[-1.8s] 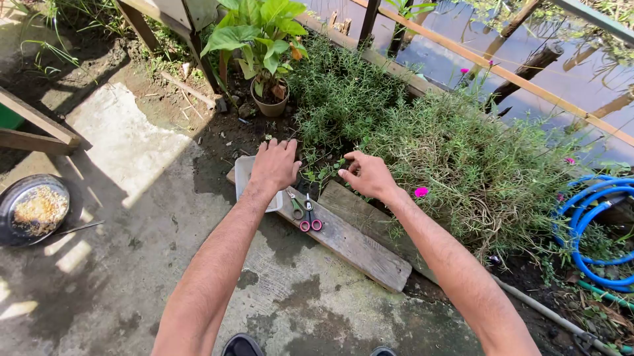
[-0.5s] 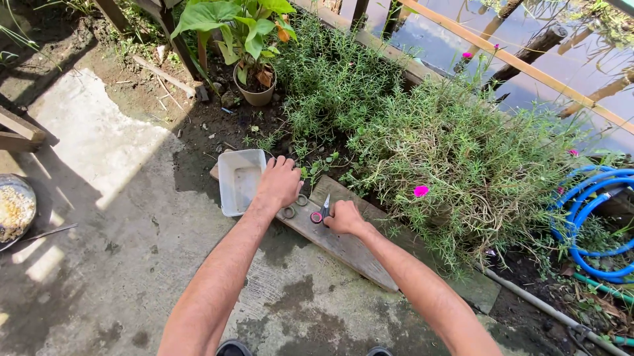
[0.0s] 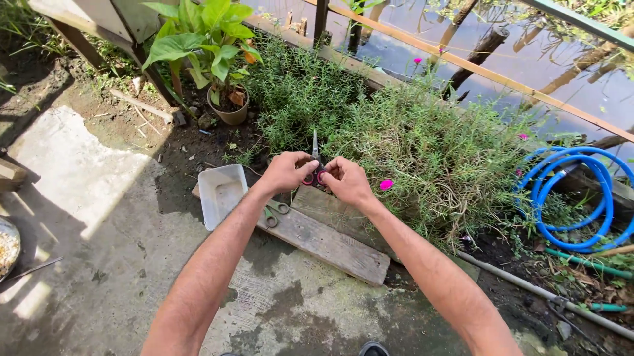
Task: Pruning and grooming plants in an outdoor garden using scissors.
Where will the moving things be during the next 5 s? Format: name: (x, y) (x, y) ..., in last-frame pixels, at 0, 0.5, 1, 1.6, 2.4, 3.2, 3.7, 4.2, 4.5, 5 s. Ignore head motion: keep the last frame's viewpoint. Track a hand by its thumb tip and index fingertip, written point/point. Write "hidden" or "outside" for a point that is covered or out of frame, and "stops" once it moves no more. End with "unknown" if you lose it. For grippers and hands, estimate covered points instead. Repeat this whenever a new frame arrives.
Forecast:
black and pink scissors: (315, 160) (397, 142) (413, 147) (382, 174) (422, 246) (432, 257) (404, 255) (383, 261) (391, 268) (404, 262)
left hand: (316, 164)/(312, 161) (387, 141)/(391, 135) (373, 139)/(368, 147) (341, 175)/(336, 179) (372, 237)/(362, 236) (391, 229)/(386, 228) (375, 222)/(373, 223) (365, 224)/(366, 223) (362, 230)/(362, 228) (372, 236)/(368, 242)
right hand: (323, 174)/(326, 173) (411, 153)/(400, 146) (406, 161)/(393, 144) (378, 184)/(371, 177) (421, 255)/(411, 251) (427, 265)/(420, 261) (401, 265)/(398, 261) (376, 268)/(381, 266) (382, 270)/(385, 271) (394, 266)/(392, 263)

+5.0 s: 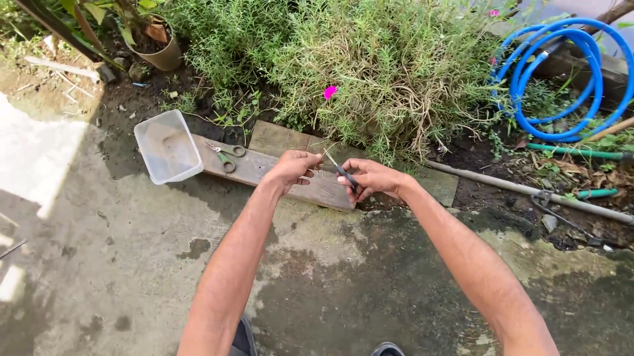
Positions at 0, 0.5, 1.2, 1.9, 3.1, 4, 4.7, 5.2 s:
black and pink scissors: (343, 172) (332, 174) (334, 172) (341, 141) (330, 55) (128, 144) (132, 158) (144, 166)
small plant cutting: (325, 152) (316, 153) (317, 154) (332, 127) (279, 67) (97, 122) (115, 141) (123, 147)
left hand: (321, 157)/(321, 165) (314, 157)/(314, 159) (315, 155)/(315, 155) (326, 128)/(328, 124) (265, 66)/(273, 61) (88, 125)/(90, 121) (110, 146)/(112, 145) (119, 153)/(119, 153)
right hand: (339, 181)/(342, 179) (329, 182)/(331, 178) (333, 183)/(330, 177) (336, 154)/(334, 143) (296, 80)/(314, 49) (113, 160)/(130, 152) (122, 169)/(135, 169) (134, 177)/(148, 177)

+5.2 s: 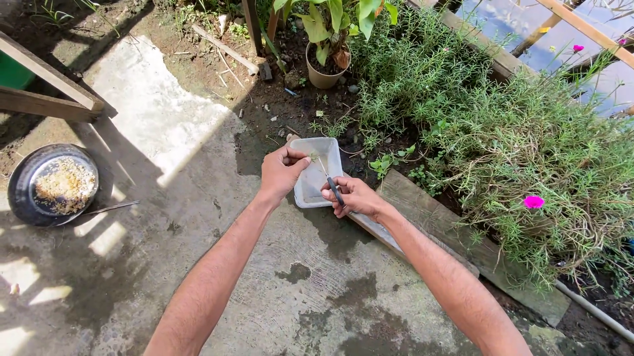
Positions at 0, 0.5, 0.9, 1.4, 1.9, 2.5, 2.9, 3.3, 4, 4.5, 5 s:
black and pink scissors: (331, 184) (330, 183) (337, 184) (333, 184) (332, 184) (348, 181) (365, 186) (430, 203) (588, 268) (554, 275) (536, 272)
left hand: (308, 160)/(305, 159) (315, 163)/(312, 161) (315, 164)/(313, 160) (318, 165)/(316, 161) (320, 166)/(318, 162) (319, 168)/(318, 162) (330, 170)/(324, 162) (395, 168)/(387, 159) (512, 209)/(500, 201) (495, 257)/(484, 247) (491, 244)/(489, 242)
right hand: (325, 193)/(324, 193) (322, 191)/(323, 196) (329, 194)/(330, 196) (327, 193)/(326, 195) (326, 194)/(325, 197) (341, 191)/(341, 191) (359, 198)/(360, 194) (422, 216)/(423, 203) (577, 290)/(568, 268) (549, 295)/(547, 285) (533, 289)/(522, 275)

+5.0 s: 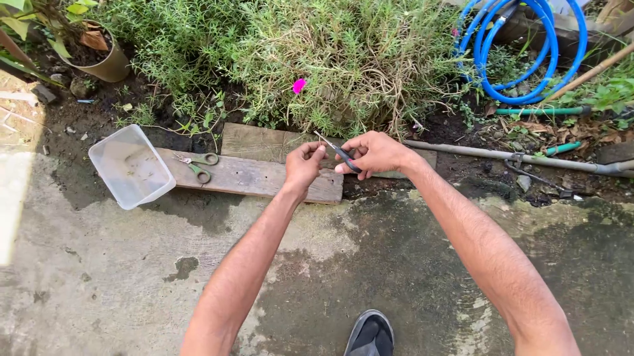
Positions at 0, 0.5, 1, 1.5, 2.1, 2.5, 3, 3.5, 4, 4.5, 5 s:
black and pink scissors: (341, 153) (327, 156) (315, 156) (313, 159) (356, 166) (355, 163) (325, 154) (317, 152) (316, 152) (319, 147) (321, 120)
small plant cutting: (324, 146) (301, 134) (298, 137) (294, 139) (329, 150) (324, 138) (304, 135) (298, 134) (300, 137) (301, 138) (293, 119)
left hand: (323, 147)/(325, 145) (297, 136)/(299, 141) (292, 140)/(297, 144) (290, 139)/(288, 150) (329, 153)/(329, 155) (319, 142)/(322, 144) (300, 137)/(302, 146) (294, 138)/(299, 143) (296, 139)/(299, 144) (295, 138)/(301, 141) (285, 120)/(289, 125)
right hand: (338, 170)/(339, 161) (324, 171)/(328, 169) (311, 169)/(317, 170) (307, 169)/(313, 171) (357, 180)/(351, 179) (353, 176)/(353, 177) (318, 162)/(325, 167) (312, 162)/(313, 164) (311, 162)/(313, 164) (315, 160)/(315, 159) (312, 141)/(308, 126)

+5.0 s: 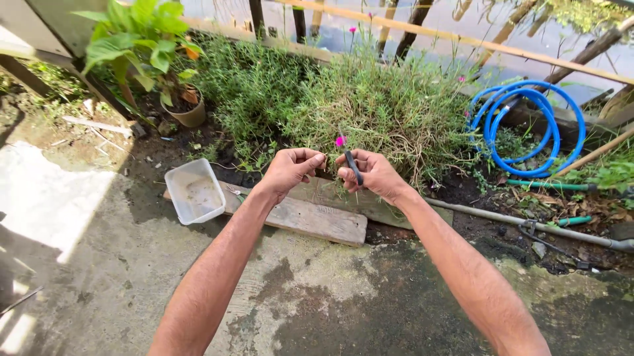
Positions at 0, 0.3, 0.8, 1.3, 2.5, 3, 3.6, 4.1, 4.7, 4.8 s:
black and pink scissors: (350, 159) (327, 158) (233, 178) (187, 188) (187, 191) (210, 182) (272, 167) (368, 180) (376, 208) (374, 208)
small plant cutting: (327, 157) (303, 142) (215, 152) (173, 171) hidden hidden hidden hidden hidden hidden
left hand: (321, 157)/(323, 162) (295, 141)/(299, 146) (211, 154)/(215, 157) (169, 172)/(172, 180) (175, 192)/(175, 194) (177, 184)/(176, 180) (233, 158)/(231, 156) (314, 166)/(312, 162) (349, 200)/(343, 199) (350, 201)/(345, 200)
right hand: (341, 173)/(338, 164) (317, 174)/(312, 162) (226, 199)/(228, 188) (180, 201)/(187, 200) (180, 201)/(190, 204) (203, 191)/(213, 194) (265, 181)/(269, 177) (358, 193)/(361, 186) (370, 221)/(376, 218) (368, 219)/(373, 218)

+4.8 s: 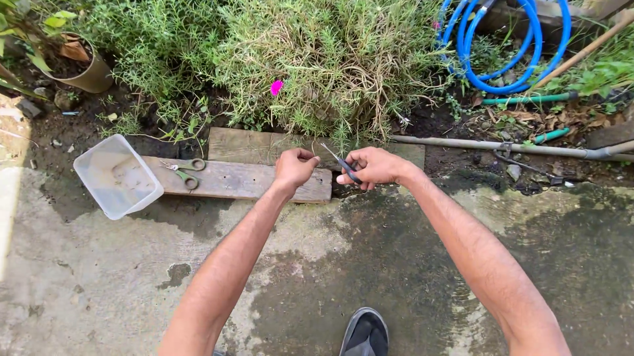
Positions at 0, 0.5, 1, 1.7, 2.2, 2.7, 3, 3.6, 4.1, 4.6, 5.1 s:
black and pink scissors: (345, 165) (329, 162) (317, 159) (314, 152) (322, 131) (293, 143) (188, 171) (82, 208) (107, 188) (105, 188) (111, 182)
small plant cutting: (315, 148) (300, 141) (296, 143) (295, 146) (295, 127) (242, 111) (125, 128) (51, 182) (94, 179) (98, 178) hidden
left hand: (318, 158)/(312, 157) (299, 147)/(298, 147) (292, 148)/(295, 152) (291, 147)/(294, 151) (290, 128)/(293, 134) (232, 113)/(239, 127) (112, 134)/(134, 142) (45, 187)/(60, 191) (90, 182)/(99, 188) (97, 183)/(104, 187) (99, 187)/(104, 190)
right hand: (339, 180)/(346, 175) (327, 177)/(332, 172) (313, 172)/(320, 171) (311, 166)/(317, 164) (315, 147)/(317, 143) (286, 170)/(281, 155) (181, 203)/(189, 183) (74, 230)/(96, 218) (100, 203)/(119, 199) (97, 202)/(119, 200) (104, 197)/(122, 195)

